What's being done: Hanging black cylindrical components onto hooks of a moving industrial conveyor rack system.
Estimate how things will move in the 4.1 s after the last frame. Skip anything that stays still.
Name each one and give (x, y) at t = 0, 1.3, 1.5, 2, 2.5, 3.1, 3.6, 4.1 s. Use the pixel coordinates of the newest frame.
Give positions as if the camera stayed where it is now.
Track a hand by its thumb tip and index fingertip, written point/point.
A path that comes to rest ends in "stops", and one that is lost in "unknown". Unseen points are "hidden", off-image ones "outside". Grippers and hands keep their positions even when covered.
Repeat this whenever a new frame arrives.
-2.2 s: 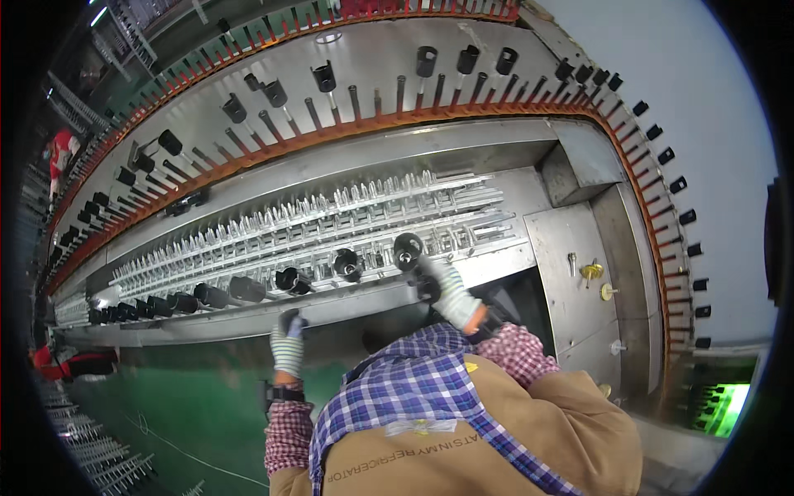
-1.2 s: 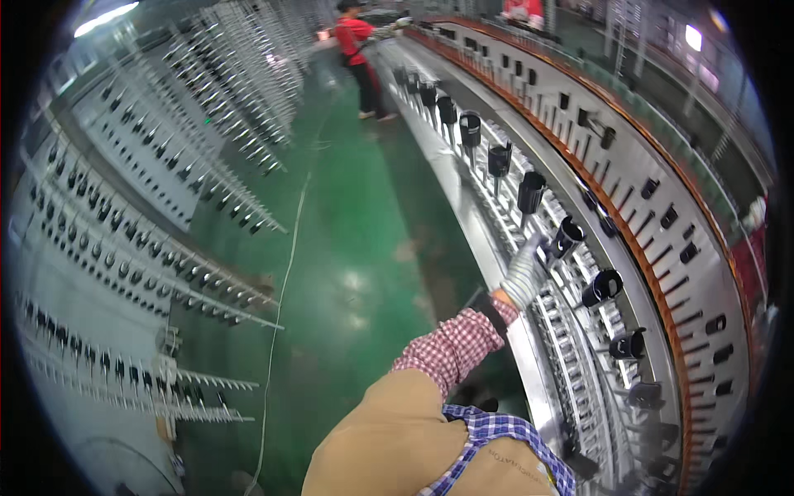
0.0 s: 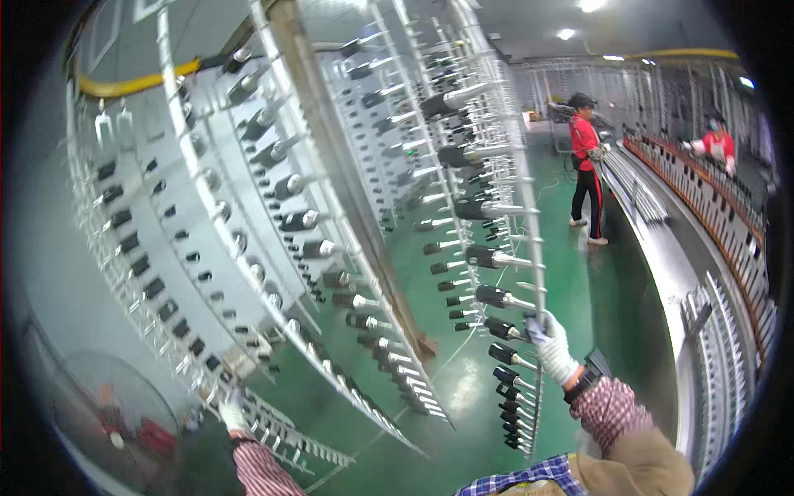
long metal hook rack: (527, 211) (578, 163) (578, 163) hidden hidden hidden hidden hidden
long metal hook rack: (161, 335) (480, 234) (662, 256) (723, 384) (708, 384) (700, 340) (702, 326) (692, 331)
left hand: (238, 387)/(229, 379) (548, 375)/(553, 368) (615, 356)/(619, 335) (675, 296)/(677, 290) (695, 322)/(696, 318) (700, 326)/(699, 328) (696, 328)/(695, 331) (723, 302)/(726, 305)
right hand: (526, 317)/(526, 312) (603, 247)/(580, 250) (676, 267)/(671, 265) unknown

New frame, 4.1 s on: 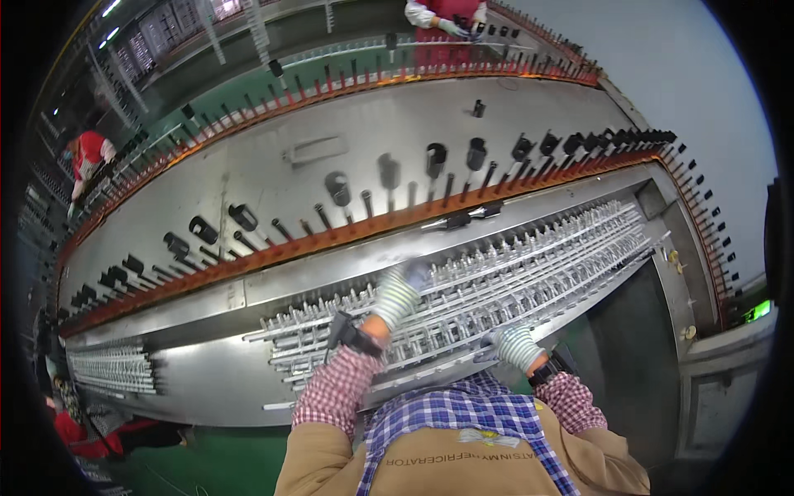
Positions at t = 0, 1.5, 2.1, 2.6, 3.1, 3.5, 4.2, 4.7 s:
long metal hook rack: (478, 353) (445, 378) (445, 378) (445, 378) (504, 363) (526, 355) (491, 372) (496, 356)
black cylindrical component: hidden (300, 435) (302, 394) stops
black cylindrical component: hidden (342, 455) (319, 425) (339, 415) (338, 392) (350, 385) stops
black cylindrical component: hidden (554, 218) (469, 337) (407, 367) (399, 376) stops
black cylindrical component: hidden hidden hidden hidden hidden hidden (604, 164) (460, 355)
black cylindrical component: hidden hidden hidden hidden hidden (557, 195) (604, 190) (481, 390)
left hand: (424, 273)/(422, 261) (330, 411)/(328, 411) (322, 403)/(307, 397) (365, 406)/(353, 388) (354, 391)/(350, 390) (331, 399)/(333, 400) (354, 406)/(335, 411) (367, 376)/(350, 384)
right hand: (480, 355)/(488, 342) (530, 228)/(528, 238) (439, 361)/(436, 367) (406, 387)/(407, 380) (481, 254)/(480, 248) (535, 175)/(536, 181) (579, 173)/(570, 176) (465, 355)/(451, 367)

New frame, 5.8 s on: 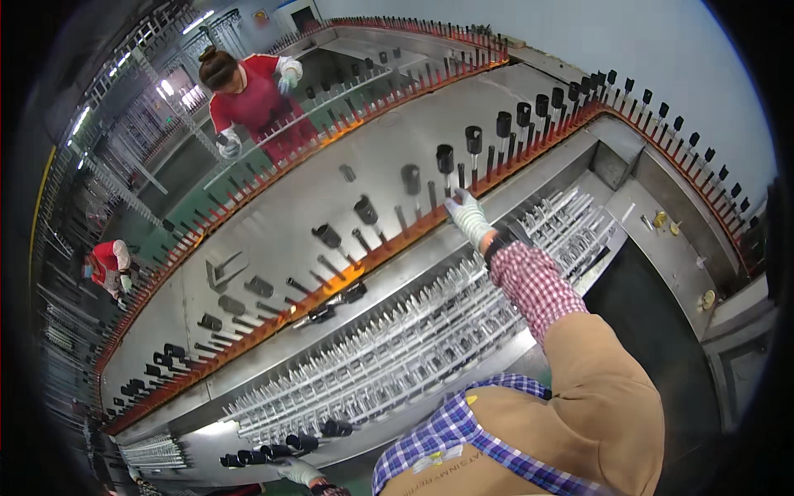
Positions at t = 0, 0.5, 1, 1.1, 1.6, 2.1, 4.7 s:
long metal hook rack: (478, 366) (492, 356) (500, 351) (495, 346) (432, 382) (419, 385) (440, 363)
black cylindrical component: hidden hidden hidden (485, 141) (416, 310) (368, 396) (367, 391)
black cylindrical component: hidden hidden (504, 174) (500, 172) (435, 340) (405, 420) (407, 371)
left hand: (279, 461)/(276, 463) (346, 447)/(327, 453) (348, 426)/(346, 428) (348, 425)/(348, 427) (359, 417)/(356, 415) (365, 405)/(368, 418) (426, 371)/(417, 372)
right hand: (450, 200)/(459, 188) (408, 220)/(410, 209) (483, 160)/(473, 173) (490, 163)/(490, 159) (429, 324)/(416, 327) (402, 407)/(392, 394) (456, 347)/(448, 347)

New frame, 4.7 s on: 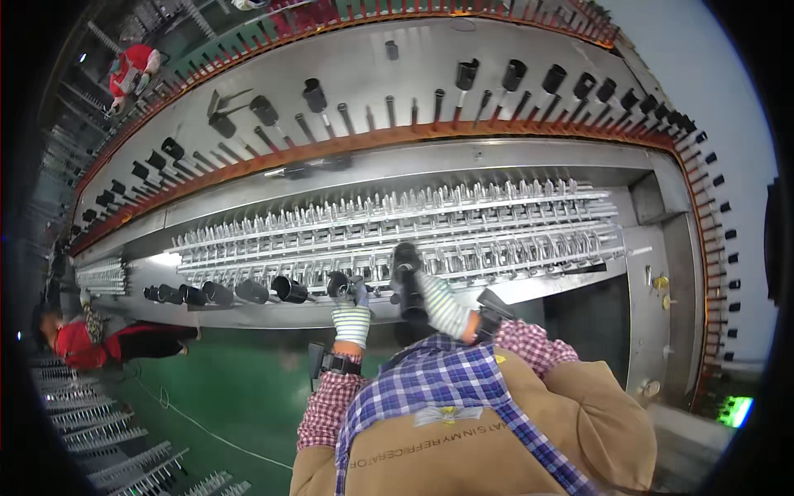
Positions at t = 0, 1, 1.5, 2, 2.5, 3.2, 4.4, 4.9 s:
long metal hook rack: (385, 288) (397, 294) (380, 316) (387, 298) (398, 281) (374, 291) (415, 292) (444, 273)
black cylindrical component: (406, 258) (385, 281) stops
black cylindrical component: (413, 310) (443, 277) stops
black cylindrical component: hidden hidden (581, 95) (497, 240) (481, 260) (477, 277) stops
black cylindrical component: hidden (492, 82) (578, 126) (523, 281) (517, 307) (530, 275) stops
black cylindrical component: hidden hidden hidden hidden hidden hidden (561, 248) (544, 263)
black cylindrical component: hidden hidden hidden hidden hidden hidden (570, 282) (530, 304)
left hand: (367, 290)/(359, 285) (351, 295)/(338, 284) (323, 303)/(323, 293) (331, 286)/(332, 285) (343, 281)/(333, 279) (335, 296)/(313, 298) (406, 282)/(404, 286) (409, 269)/(403, 284)
right hand: (406, 283)/(399, 277) (485, 109)/(491, 107) (574, 118)/(578, 114) (508, 250)/(493, 252) (501, 272)/(489, 272) (578, 149)/(576, 145) (565, 252)/(550, 258) (539, 278)/(534, 277)

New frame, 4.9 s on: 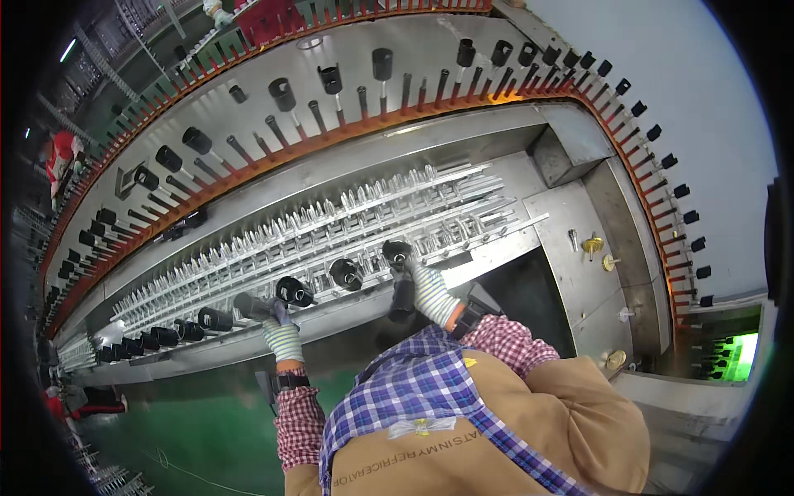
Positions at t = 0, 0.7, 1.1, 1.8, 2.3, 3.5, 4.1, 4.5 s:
long metal hook rack: (316, 295) (302, 307) (295, 330) (309, 311) (260, 317) (146, 459) hidden hidden
black cylindrical component: (397, 254) (386, 280) (386, 280) (386, 280) hidden hidden hidden hidden
black cylindrical component: (402, 301) (438, 258) (446, 256) (446, 256) hidden hidden hidden hidden
black cylindrical component: hidden hidden hidden (513, 214) (529, 216) hidden hidden hidden
left hand: (276, 303)/(284, 317) (270, 314)/(259, 312) (269, 326)/(263, 322) (273, 319)/(264, 316) (214, 341)/(220, 326) (241, 465)/(241, 454) outside outside
right hand: (404, 270)/(403, 269) (435, 278)/(435, 260) (482, 128)/(485, 122) (483, 237)/(484, 250) (499, 247)/(494, 239) (183, 485)/(180, 484) unknown

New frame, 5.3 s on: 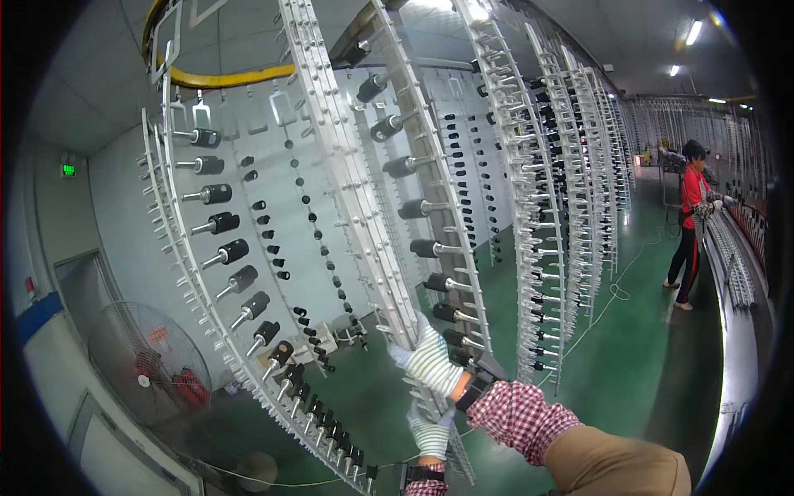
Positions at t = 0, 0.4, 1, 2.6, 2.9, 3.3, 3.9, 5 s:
bundle of metal hook racks: (357, 223) (347, 221) (325, 309) hidden hidden hidden hidden hidden
left hand: (450, 410)/(417, 399) (450, 403)/(437, 397) (493, 472)/(485, 466) unknown
right hand: (391, 346)/(408, 311) (377, 339)/(391, 301) (462, 451)/(451, 424) unknown

